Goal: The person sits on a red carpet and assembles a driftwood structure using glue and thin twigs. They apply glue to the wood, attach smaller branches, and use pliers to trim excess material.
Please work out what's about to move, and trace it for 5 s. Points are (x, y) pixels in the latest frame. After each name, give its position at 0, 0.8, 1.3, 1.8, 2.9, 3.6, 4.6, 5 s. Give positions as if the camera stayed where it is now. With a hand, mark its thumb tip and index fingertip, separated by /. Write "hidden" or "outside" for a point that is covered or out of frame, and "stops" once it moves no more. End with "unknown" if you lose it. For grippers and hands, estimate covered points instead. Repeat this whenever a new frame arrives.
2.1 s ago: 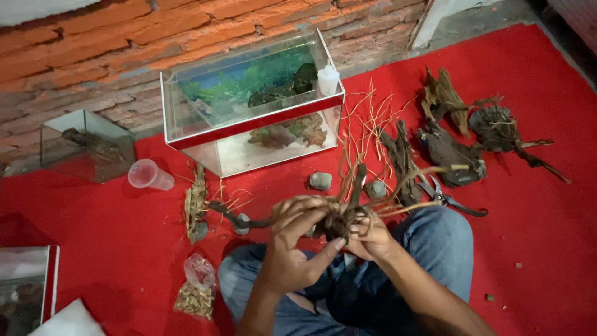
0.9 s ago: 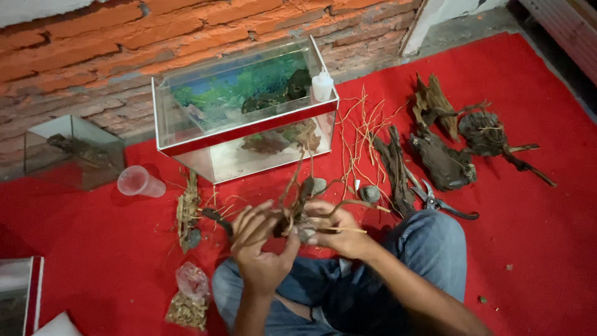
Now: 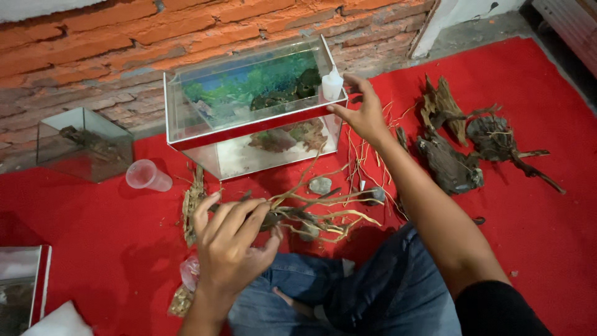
branching driftwood piece with attached twigs: (275, 217) (270, 214) (269, 216) (288, 219) (296, 222) stops
white glue bottle: (332, 86) (332, 79) (364, 138) (380, 187) (375, 195) stops
left hand: (270, 220)/(270, 208) (267, 219)/(266, 208) (267, 218)/(263, 209) (279, 221)/(278, 212) (286, 221)/(285, 213) stops
right hand: (330, 107)/(345, 76) (331, 93)/(338, 87) (375, 154)/(370, 136) (394, 196)/(390, 177) (399, 208)/(390, 185) stops

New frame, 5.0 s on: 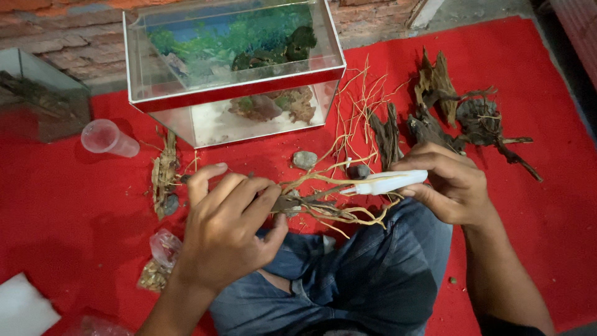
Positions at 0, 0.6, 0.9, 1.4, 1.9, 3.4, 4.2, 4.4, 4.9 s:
branching driftwood piece with attached twigs: (288, 203) (288, 202) (288, 202) (279, 201) (262, 189) (252, 185) (245, 179) (242, 175) (240, 195)
white glue bottle: (390, 182) (392, 182) (393, 181) (402, 161) (365, 59) (312, 50) (313, 50) (312, 50) (323, 59)
left hand: (279, 205)/(278, 194) (279, 205)/(279, 197) (280, 203)/(280, 197) (275, 203)/(271, 192) (273, 193)/(264, 179) (248, 195)/(254, 194) (246, 192)/(251, 181) (251, 191)/(256, 187) (254, 207)/(255, 210)
right hand: (402, 193)/(396, 166) (403, 194)/(398, 165) (404, 192)/(399, 165) (415, 168)/(408, 150) (361, 74)/(362, 50) (306, 68)/(310, 38) (306, 70)/(311, 39) (306, 70)/(310, 36) (319, 85)/(331, 35)

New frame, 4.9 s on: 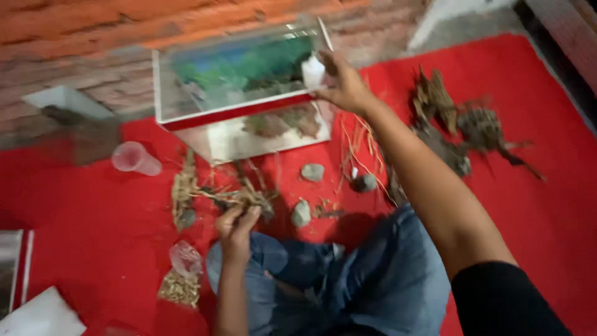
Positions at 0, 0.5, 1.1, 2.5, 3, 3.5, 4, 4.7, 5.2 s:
branching driftwood piece with attached twigs: (245, 198) (263, 214) (248, 218) (260, 211) (279, 214) (271, 212) (250, 206) (244, 188) (237, 193)
white glue bottle: (313, 72) (302, 65) stops
thin tan twig: hidden hidden hidden (312, 161) (303, 181) (307, 182) (321, 164) (289, 178) (288, 187)
left hand: (258, 209)/(260, 211) (273, 223)/(272, 225) (259, 222)/(255, 220) (271, 224)/(271, 217) (278, 219)/(278, 213) (280, 219)/(275, 214) (256, 219)/(262, 200) (285, 183)/(268, 170) (282, 184)/(266, 179)
right hand: (312, 95)/(318, 51) (350, 141)/(351, 141) (298, 220)/(290, 210) (312, 159)/(308, 152) (305, 178)/(306, 176) (310, 181)/(310, 177) (322, 163)/(315, 159) (298, 186)/(294, 191) (303, 194)/(299, 190)

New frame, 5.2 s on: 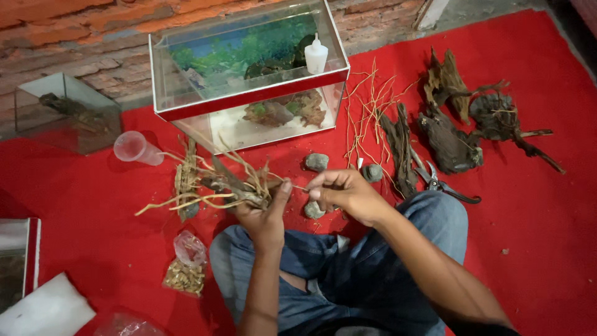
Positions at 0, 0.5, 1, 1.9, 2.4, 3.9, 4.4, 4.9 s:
branching driftwood piece with attached twigs: (243, 191) (244, 193) (228, 188) (235, 168) (237, 169) (238, 171) (240, 173) (244, 167)
black-handled pruning pliers: (439, 187) (439, 187) (439, 185) (479, 173) (355, 197) (339, 193) (338, 193) (433, 141)
thin tan twig: (296, 187) (290, 187) (278, 180) (287, 158) (291, 158) (290, 159) (292, 160) (297, 166)
left hand: (289, 183)/(273, 177) (291, 187)/(265, 174) (272, 180)/(241, 169) (280, 157)/(275, 162) (287, 155)/(262, 148) (289, 159)/(267, 152) (290, 157)/(279, 160) (294, 159)/(268, 142)
right hand: (312, 194)/(308, 190) (318, 182)/(312, 184) (413, 180)/(414, 175) (471, 184)/(467, 183) (346, 220)/(341, 200) (330, 210)/(326, 201) (329, 212)/(326, 205) (418, 161)/(431, 133)

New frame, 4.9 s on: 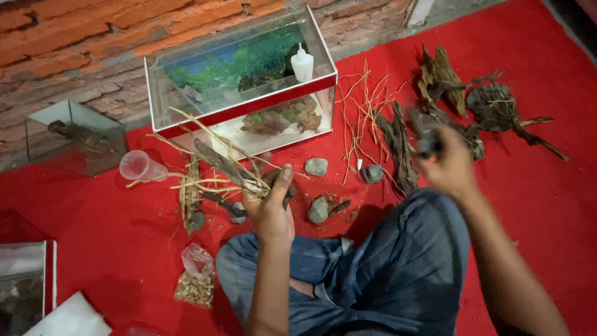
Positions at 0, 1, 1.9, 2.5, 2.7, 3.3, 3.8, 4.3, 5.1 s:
branching driftwood piece with attached twigs: (241, 177) (284, 186) (302, 196) (303, 197) (304, 198) (311, 199) (313, 202) stops
black-handled pruning pliers: (426, 138) (459, 203) stops
thin tan twig: (293, 173) (316, 187) (329, 195) (359, 175) (359, 182) (359, 186) (359, 178) (363, 170) (384, 158)
left hand: (289, 166)/(263, 152) (329, 198)/(322, 196) (337, 211)/(327, 188) (329, 209)/(308, 176) (323, 220)/(306, 185) (329, 228)/(321, 197) (331, 230)/(328, 211) (336, 224)/(327, 201) (336, 229)/(328, 209)
right hand: (415, 158)/(426, 130) (464, 143)/(464, 138) (331, 204)/(326, 201) (364, 170)/(363, 164) (358, 182)/(358, 176) (350, 190)/(352, 186) (352, 182)/(354, 180) (354, 172)/(358, 171) (385, 159)/(386, 156)

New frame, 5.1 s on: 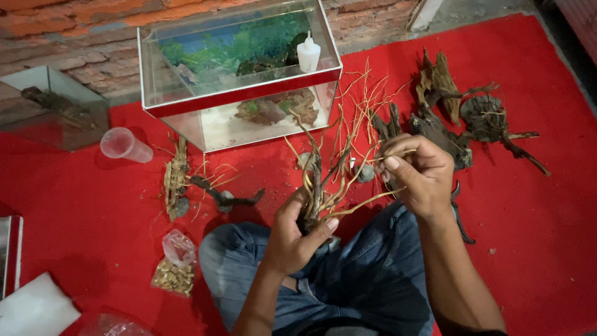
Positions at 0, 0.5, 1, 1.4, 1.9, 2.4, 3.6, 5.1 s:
branching driftwood piece with attached twigs: (315, 198) (316, 199) (316, 198) (316, 197) (319, 198) (317, 199) (272, 205) (216, 250)
thin tan twig: (387, 157) (385, 155) (391, 163) (388, 158) (386, 156) (388, 158) (351, 171) hidden
left hand: (333, 225)/(325, 203) (333, 226)/(328, 202) (332, 217)/(327, 208) (336, 218)/(333, 197) (339, 218)/(317, 167) (338, 219)/(330, 211) (294, 218)/(285, 208) (249, 259)/(231, 241)
right hand: (389, 157)/(390, 154) (386, 157)/(387, 152) (389, 166)/(391, 164) (388, 160)/(390, 157) (390, 156)/(392, 154) (389, 159)/(391, 158) (365, 165)/(365, 165) (296, 191)/(299, 189)

